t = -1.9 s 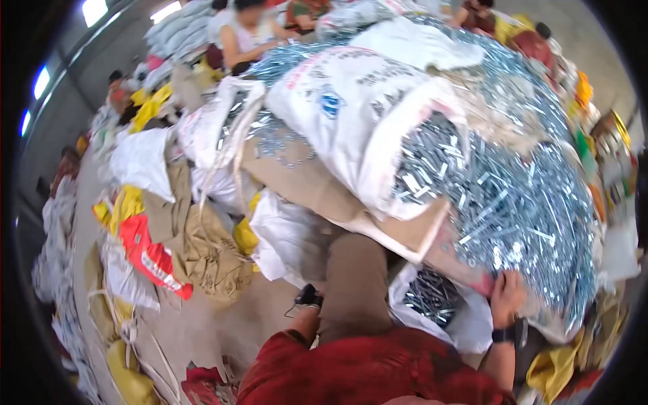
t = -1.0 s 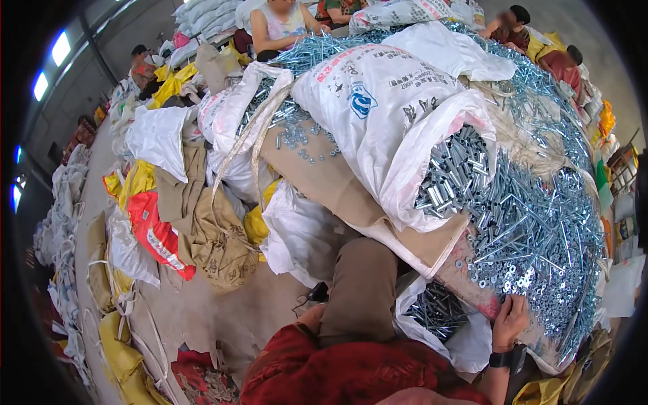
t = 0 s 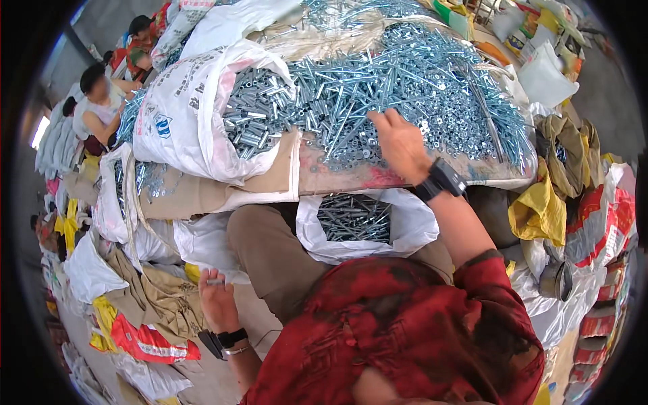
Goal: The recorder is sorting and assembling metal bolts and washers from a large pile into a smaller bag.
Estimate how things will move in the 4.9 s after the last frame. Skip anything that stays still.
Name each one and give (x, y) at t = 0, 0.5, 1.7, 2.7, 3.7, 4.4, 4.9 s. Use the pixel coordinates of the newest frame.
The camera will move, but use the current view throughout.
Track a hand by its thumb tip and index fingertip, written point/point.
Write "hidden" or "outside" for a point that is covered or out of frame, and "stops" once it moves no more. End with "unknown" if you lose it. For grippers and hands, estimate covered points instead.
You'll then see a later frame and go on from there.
long silver bolt: hidden hidden (399, 211) (341, 200) (340, 189) (343, 188) (374, 217)
short metal sleeve: (215, 282) (339, 189) (346, 207) (351, 206) (356, 216) (349, 212) hidden
left hand: (210, 282)/(207, 268) (323, 184)/(337, 177) (333, 193)/(348, 204) (331, 186)/(339, 193) (359, 205)/(359, 213) (360, 216)/(357, 222) (364, 230)/(356, 226)
right hand: (381, 131)/(378, 123) (429, 154)/(432, 150) (435, 202)/(421, 199) (373, 219)/(379, 230) (416, 151)/(415, 146) (409, 169)/(413, 163) (419, 202)/(422, 200)

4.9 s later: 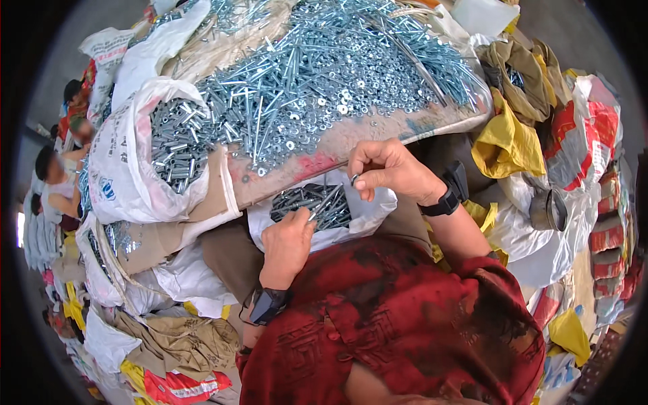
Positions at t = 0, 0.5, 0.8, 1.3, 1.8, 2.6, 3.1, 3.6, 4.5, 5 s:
long silver bolt: (322, 208) (333, 206) (316, 194) (323, 191) (322, 188) (325, 198) (312, 198) (311, 195) (311, 190) (320, 214)
flat metal washer: (355, 181) (332, 207) (328, 207) (321, 207) (321, 206) (321, 216) (306, 212) (303, 211) (299, 209) (310, 228)
left hand: (315, 224)/(306, 222) (318, 219)/(310, 219) (320, 218)/(308, 223) (326, 219)/(315, 222) (328, 218)/(317, 222) (324, 227)/(311, 228) (309, 222)/(298, 223) (304, 217)/(299, 214) (302, 219)/(291, 216) (303, 233)/(303, 223)
right hand: (354, 184)/(359, 179) (359, 179)/(352, 175) (404, 111)/(413, 105) (406, 110)/(416, 105) (393, 109)/(395, 106) (339, 172)/(336, 165) (327, 173)/(325, 169) (281, 213)/(270, 210) (298, 183)/(308, 195) (317, 227)/(323, 219)

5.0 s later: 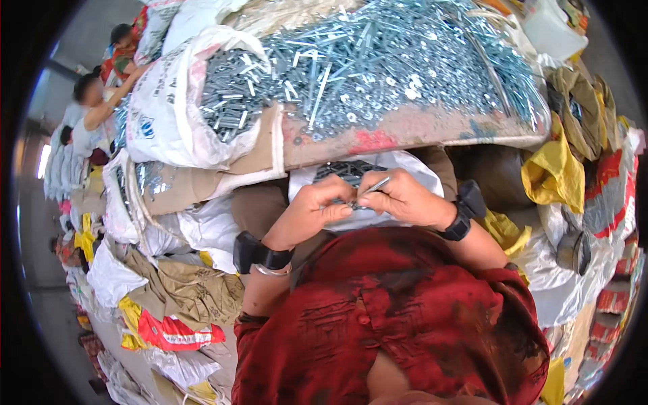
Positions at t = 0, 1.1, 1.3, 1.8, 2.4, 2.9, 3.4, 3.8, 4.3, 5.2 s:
long silver bolt: hidden hidden hidden hidden hidden (401, 102) (367, 171) (355, 183) (368, 165) (339, 168)
handful of metal sleeves: hidden hidden hidden (280, 113) (307, 191) (313, 178) (314, 183) (310, 182) (300, 175) (325, 181)
left hand: (347, 207)/(349, 197) (294, 107)/(290, 101) (296, 107)/(287, 105) (282, 114)/(287, 120) (293, 176)/(311, 171) (315, 174)/(323, 157) (314, 174)/(329, 159) (328, 186)/(337, 169) (317, 171)/(320, 162) (342, 183)/(353, 185)
right hand: (364, 204)/(370, 197) (416, 113)/(421, 116) (418, 113)/(422, 115) (415, 114)/(419, 115) (357, 101)/(352, 95) (400, 125)/(408, 121) (394, 184)/(390, 171) (388, 191)/(385, 184) (395, 178)/(395, 175) (327, 204)/(319, 161)

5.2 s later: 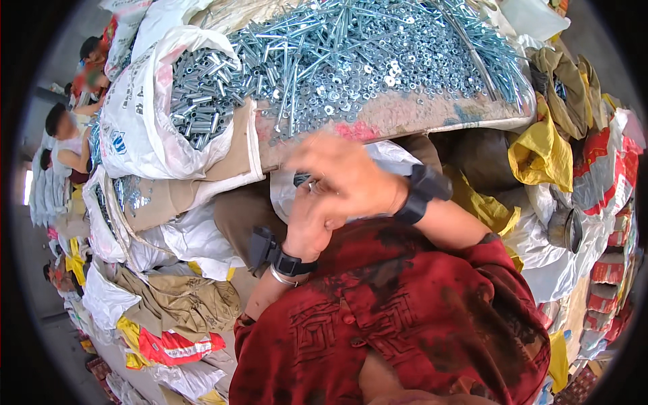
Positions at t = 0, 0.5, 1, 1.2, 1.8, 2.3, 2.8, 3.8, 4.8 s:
long silver bolt: (317, 166) (303, 168) (305, 165) (303, 163) (353, 163) (350, 178) (334, 143) (350, 175) (314, 148)
handful of metal sleeves: (304, 181) (320, 201) (316, 194) (314, 194) hidden hidden hidden hidden (300, 194)
flat metal washer: hidden hidden hidden hidden (368, 134) (371, 159) (334, 162) (336, 194) (312, 177)
left hand: (322, 182)/(334, 182) (326, 180)/(330, 186) (325, 178)/(327, 182) (326, 178)/(328, 182) (344, 191)/(332, 187) (334, 197)/(325, 195) (347, 179)/(342, 179) (338, 201)/(326, 195) (318, 187)/(309, 189)
right hand: (308, 206)/(296, 162) (376, 100)/(371, 94) (386, 110)/(383, 104) (388, 118)/(390, 111) (366, 141)/(373, 139) (372, 159)/(377, 157) (420, 83)/(428, 79) (372, 145)/(372, 143) (342, 144)/(311, 143)

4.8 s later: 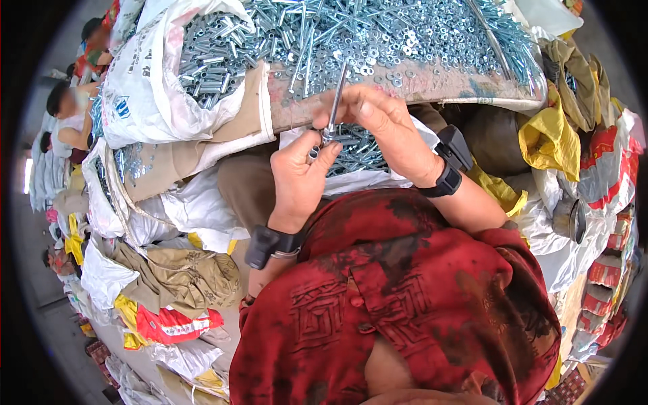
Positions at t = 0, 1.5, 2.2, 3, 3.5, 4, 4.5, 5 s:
long silver bolt: hidden hidden hidden (350, 129) (350, 147) (337, 143) (279, 110) (339, 125)
handful of metal sleeves: (315, 153) (293, 158) (289, 150) (301, 149) (299, 151) (285, 141) (312, 148) (340, 157)
left hand: (335, 146)/(325, 149) (299, 144)/(309, 142) (282, 142)/(296, 124) (303, 139)/(313, 127) (310, 144)/(316, 141) (300, 132)/(312, 129) (281, 115)/(294, 109) (351, 137)/(355, 148)
right hand: (368, 96)/(333, 97) (375, 140)/(374, 130) (322, 90)/(313, 83) (383, 137)/(382, 130) (382, 156)/(391, 151) (366, 152)/(373, 157) (302, 156)/(308, 113) (433, 69)/(438, 68)

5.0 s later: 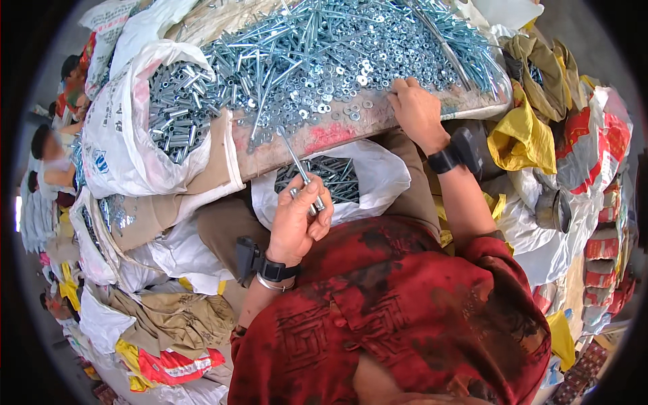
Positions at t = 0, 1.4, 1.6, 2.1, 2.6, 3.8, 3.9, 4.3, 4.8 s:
long silver bolt: (301, 170) (324, 192) (296, 163) (290, 160) (299, 163) (321, 151) (335, 150) (350, 171) (365, 172)
handful of metal sleeves: (306, 200) hidden (293, 199) (288, 197) (295, 200) hidden hidden hidden hidden
flat metal washer: hidden (336, 182) (301, 189) (295, 187) (302, 192) hidden hidden hidden hidden
left hand: (314, 181)/(319, 190) (315, 204)/(308, 201) (313, 197)/(310, 197) (305, 190)/(304, 195) (313, 195)/(310, 200) (329, 189)/(321, 191) (336, 193)/(325, 192) (347, 209)/(334, 203) (356, 207)/(341, 203)
right hand: (392, 94)/(397, 91) (339, 163)/(335, 172) (328, 115)/(322, 108) (354, 97)/(355, 92) (375, 91)/(370, 83) (367, 85)/(369, 83) (349, 107)/(347, 108) (368, 129)/(365, 130) (359, 187)/(359, 181)

